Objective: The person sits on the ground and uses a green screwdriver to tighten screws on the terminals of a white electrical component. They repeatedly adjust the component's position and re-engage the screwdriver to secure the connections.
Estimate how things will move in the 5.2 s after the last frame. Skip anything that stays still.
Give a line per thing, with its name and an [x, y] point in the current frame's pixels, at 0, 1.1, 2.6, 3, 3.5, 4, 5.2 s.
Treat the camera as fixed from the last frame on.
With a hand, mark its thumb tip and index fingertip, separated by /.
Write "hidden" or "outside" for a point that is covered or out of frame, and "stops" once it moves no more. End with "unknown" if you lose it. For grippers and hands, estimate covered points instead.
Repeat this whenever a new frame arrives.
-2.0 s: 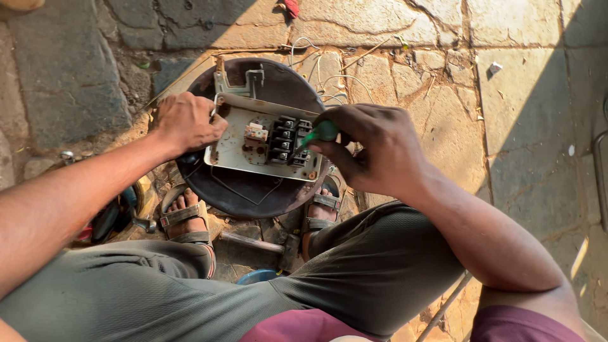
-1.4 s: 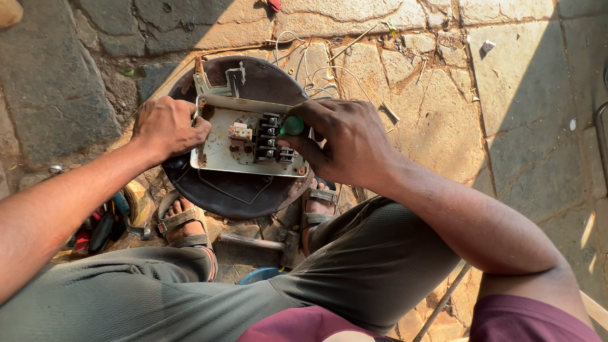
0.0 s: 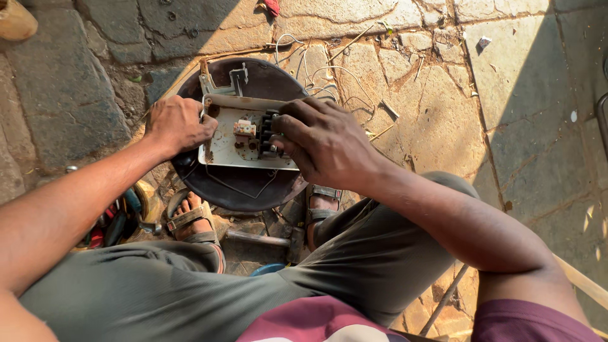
green-handled screwdriver: hidden hidden [293, 127] [289, 136] [288, 135] [289, 138] [294, 113]
left hand: [214, 119]/[192, 128] [214, 121]/[205, 125] [210, 123]/[199, 128] [208, 120]/[199, 127] [206, 118]/[198, 126] [206, 116]/[197, 124] [210, 117]/[203, 127]
right hand: [279, 144]/[283, 133] [317, 123]/[316, 153] [290, 138]/[278, 121] [290, 154]/[275, 133] [287, 143]/[279, 130] [292, 147]/[277, 131] [292, 120]/[288, 106]

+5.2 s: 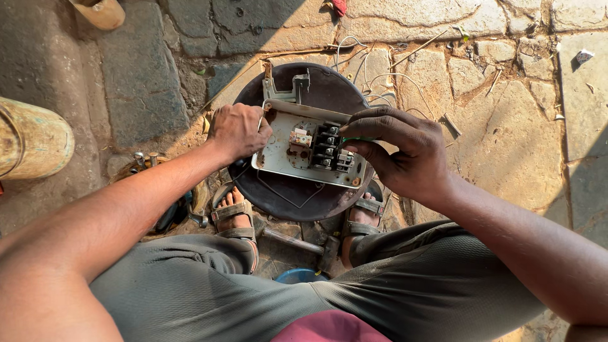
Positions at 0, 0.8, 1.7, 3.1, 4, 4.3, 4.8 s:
green-handled screwdriver: [351, 141] [355, 133] [345, 144] hidden [387, 124] [363, 114] [373, 99]
left hand: [261, 122]/[254, 131] [265, 125]/[254, 129] [273, 124]/[258, 119] [261, 123]/[252, 129] [262, 118]/[253, 126] [261, 126]/[252, 133] [261, 132]/[252, 137]
right hand: [349, 147]/[347, 133] [349, 142]/[350, 120] [374, 118]/[361, 132] [354, 122]/[361, 159] [467, 88]/[437, 120] [418, 85]/[402, 112] [376, 106]/[367, 111]

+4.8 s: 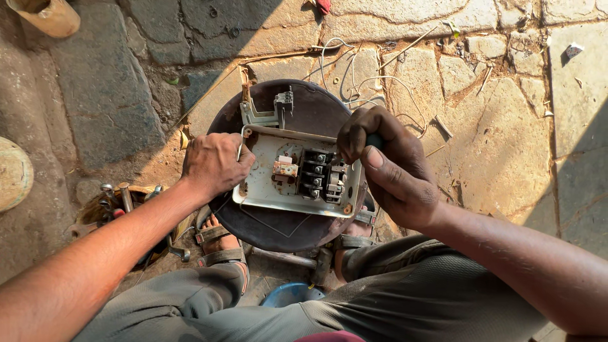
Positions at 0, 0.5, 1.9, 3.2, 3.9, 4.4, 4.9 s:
green-handled screwdriver: [368, 143] [364, 146] hidden [315, 156] [286, 122] [325, 140] [336, 148]
left hand: [245, 151]/[236, 157] [248, 150]/[238, 155] [244, 153]/[229, 160] [288, 156]/[282, 140] [290, 125]/[293, 117] [322, 160]/[328, 146] [328, 163]/[337, 144]
right hand: [373, 155]/[361, 153] [364, 163]/[360, 154] [363, 120]/[345, 138] [302, 174]/[292, 149] [285, 147]/[284, 119] [323, 160]/[324, 131] [331, 165]/[335, 137]

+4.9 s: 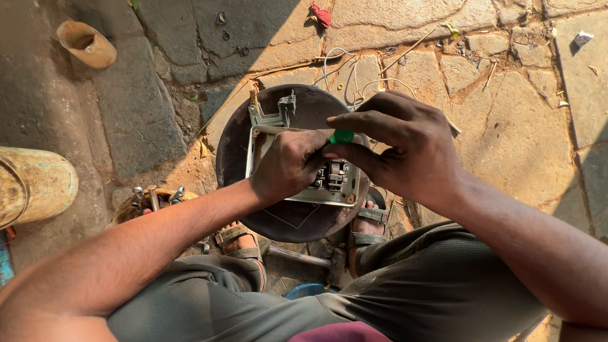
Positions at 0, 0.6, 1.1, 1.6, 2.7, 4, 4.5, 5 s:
green-handled screwdriver: [338, 139] [343, 143] [343, 158] hidden hidden [299, 128] [307, 117] [282, 108]
left hand: [333, 156]/[340, 137] [342, 155]/[351, 136] [360, 182]/[344, 172] [362, 150]/[360, 132] [358, 124]/[352, 125] [329, 117]/[322, 123] [329, 138]/[322, 125] [315, 131]/[311, 125]
right hand: [333, 152]/[334, 125] [346, 147]/[349, 124] [335, 172]/[343, 153] [330, 151]/[335, 165] [305, 164]/[331, 158] [299, 150]/[297, 110] [304, 108]/[303, 80] [272, 121]/[271, 93]

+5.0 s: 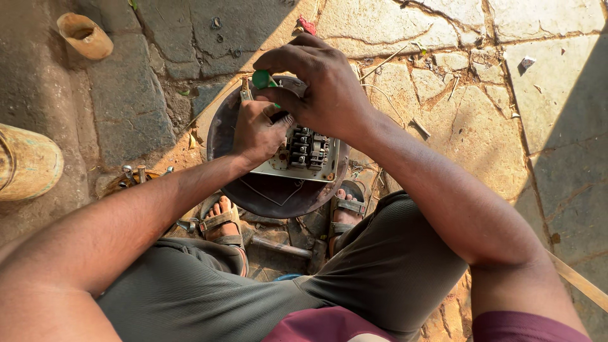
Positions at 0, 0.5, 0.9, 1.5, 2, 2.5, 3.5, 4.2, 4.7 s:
green-handled screwdriver: [270, 88] [266, 91] [259, 91] [253, 95] [249, 95] [247, 98] stops
left hand: [297, 116]/[294, 111] [298, 117]/[294, 118] [293, 115]/[289, 121] [288, 119]/[281, 127] [286, 120]/[278, 125] [284, 120]/[275, 128] [283, 123]/[277, 134] [285, 120]/[280, 129] [282, 125]/[263, 139]
right hand: [261, 93]/[261, 67] [259, 99]/[260, 72] [255, 96]/[236, 69] [240, 104]/[244, 79] [233, 110]/[220, 83] [237, 115]/[217, 92] [223, 118]/[210, 87] [224, 107]/[219, 94] [227, 106]/[211, 84]

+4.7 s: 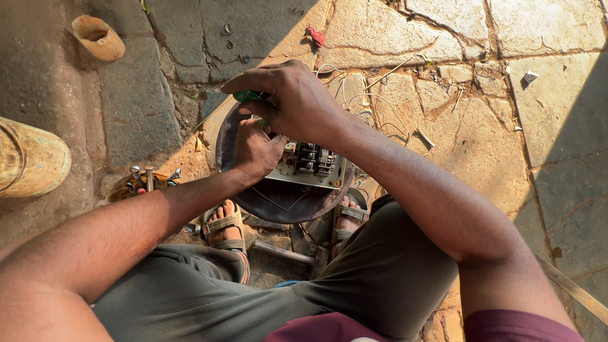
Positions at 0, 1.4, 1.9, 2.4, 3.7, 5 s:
green-handled screwdriver: [257, 106] [252, 109] [262, 105] [263, 118] [263, 124] [267, 122]
left hand: [290, 131]/[271, 144] [290, 132]/[281, 142] [280, 128]/[273, 109] [271, 108]/[259, 122] [258, 128]/[245, 117] [268, 131]/[259, 118]
right hand: [240, 111]/[225, 90] [236, 121]/[237, 95] [235, 119]/[255, 85] [297, 113]/[283, 108] [273, 140]/[266, 127] [279, 139]/[274, 126]

